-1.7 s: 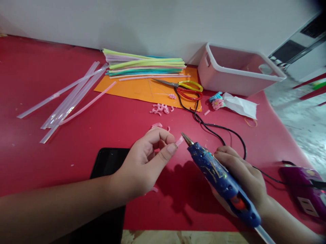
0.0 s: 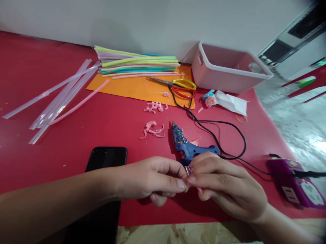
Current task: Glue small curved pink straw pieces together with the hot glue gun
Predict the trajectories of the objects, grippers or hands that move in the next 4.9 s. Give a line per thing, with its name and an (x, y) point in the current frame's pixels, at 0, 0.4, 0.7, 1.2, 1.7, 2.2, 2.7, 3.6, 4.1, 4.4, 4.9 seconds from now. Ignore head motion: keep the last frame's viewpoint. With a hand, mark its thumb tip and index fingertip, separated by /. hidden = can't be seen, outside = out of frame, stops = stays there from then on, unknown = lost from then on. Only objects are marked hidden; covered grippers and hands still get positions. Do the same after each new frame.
blue hot glue gun: (185, 147) (185, 147) (185, 147) (185, 147) (185, 147) (185, 147) (185, 147) (188, 150) (220, 172) (212, 179) (210, 176)
small curved pink straw piece: (188, 183) (189, 186) (190, 166) (195, 184) (196, 190) (197, 198) (191, 170) (163, 128) (170, 135) (171, 138) (169, 138)
left hand: (206, 188)/(183, 188) (205, 189)/(183, 191) (194, 165)/(177, 172) (185, 176)/(184, 188) (184, 182)/(186, 193) (186, 186)/(190, 200) (196, 170)/(181, 177) (164, 132)/(158, 140) (169, 136)/(162, 143) (174, 137)/(164, 145) (170, 137)/(163, 145)
right hand: (202, 193)/(187, 185) (203, 194)/(189, 186) (214, 184)/(194, 161) (201, 186)/(199, 189) (206, 193)/(200, 191) (205, 203)/(201, 202) (195, 183)/(195, 170) (204, 159)/(190, 142) (205, 166)/(207, 161) (202, 172)/(200, 167) (203, 174)/(202, 164)

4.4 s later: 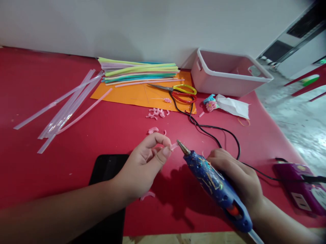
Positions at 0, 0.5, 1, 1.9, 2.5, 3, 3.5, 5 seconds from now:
blue hot glue gun: (216, 188) (215, 184) (209, 190) (221, 173) (214, 160) (195, 150) (193, 153) (193, 153)
small curved pink straw piece: (174, 146) (172, 145) (175, 145) (174, 140) (159, 138) hidden hidden hidden
small curved pink straw piece: (148, 194) (148, 194) (148, 194) (148, 194) (148, 194) (169, 186) (189, 179) (191, 176)
left hand: (176, 145)/(167, 152) (173, 145)/(166, 152) (172, 147)/(169, 155) (171, 141)/(167, 149) (146, 138)/(152, 137) (139, 187)/(146, 196) (184, 178)/(186, 181) (189, 177)/(188, 178)
right hand: (206, 180)/(204, 174) (207, 181)/(206, 171) (204, 187)/(198, 172) (209, 168)/(210, 160) (209, 161)/(208, 152) (210, 159)/(201, 146) (195, 183)/(194, 182) (197, 184)/(194, 180)

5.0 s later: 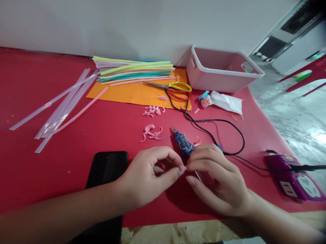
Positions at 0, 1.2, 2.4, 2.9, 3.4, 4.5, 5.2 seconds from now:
blue hot glue gun: (187, 147) (187, 147) (187, 147) (191, 152) (223, 166) (210, 164) (212, 162)
small curved pink straw piece: (184, 168) (188, 168) (185, 171) (168, 140) (164, 135) (167, 136) (167, 138)
left hand: (183, 170)/(182, 171) (179, 170)/(181, 175) (177, 174)/(180, 178) (168, 144)/(165, 148) (167, 142)/(162, 147) (166, 142)/(163, 150) (167, 143)/(163, 151)
right hand: (191, 176)/(188, 172) (195, 173)/(195, 169) (186, 183)/(185, 172) (207, 157)/(193, 143) (205, 159)/(207, 154) (198, 164)/(197, 155) (199, 163)/(198, 153)

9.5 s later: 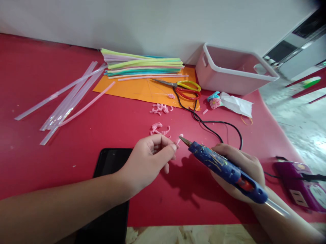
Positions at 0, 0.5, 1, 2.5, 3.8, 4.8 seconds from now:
blue hot glue gun: (226, 169) (224, 172) (225, 174) (228, 174) (252, 154) (229, 144)
small curved pink straw piece: (179, 140) (180, 137) (180, 138) (181, 139) (189, 149) (200, 169)
left hand: (176, 146)/(171, 154) (178, 147)/(172, 155) (178, 148)/(172, 155) (178, 149)/(174, 158) (184, 157)/(180, 165) (195, 164)/(197, 178)
right hand: (209, 169)/(210, 159) (209, 169)/(207, 160) (209, 169)/(208, 162) (210, 170)/(210, 162) (209, 157)/(209, 160) (209, 169)/(199, 158)

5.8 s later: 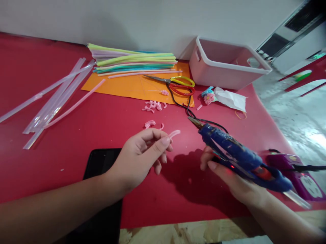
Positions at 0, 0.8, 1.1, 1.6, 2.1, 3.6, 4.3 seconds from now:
blue hot glue gun: (239, 157) (228, 167) (227, 171) (236, 176) (239, 170) (238, 174) (238, 178)
small curved pink straw piece: (174, 134) (175, 135) (175, 138) (176, 137) (176, 136) (177, 137) (180, 141)
left hand: (172, 138)/(169, 149) (169, 141)/(170, 144) (170, 143)/(171, 150) (169, 144)/(171, 149) (167, 140)/(169, 147) (170, 143)/(171, 149) (173, 148)/(172, 156)
right hand: (204, 161)/(204, 160) (206, 165)/(206, 163) (205, 169)/(207, 166) (206, 168)/(208, 166) (210, 166)/(207, 165) (210, 170)/(209, 170) (206, 166)/(210, 173)

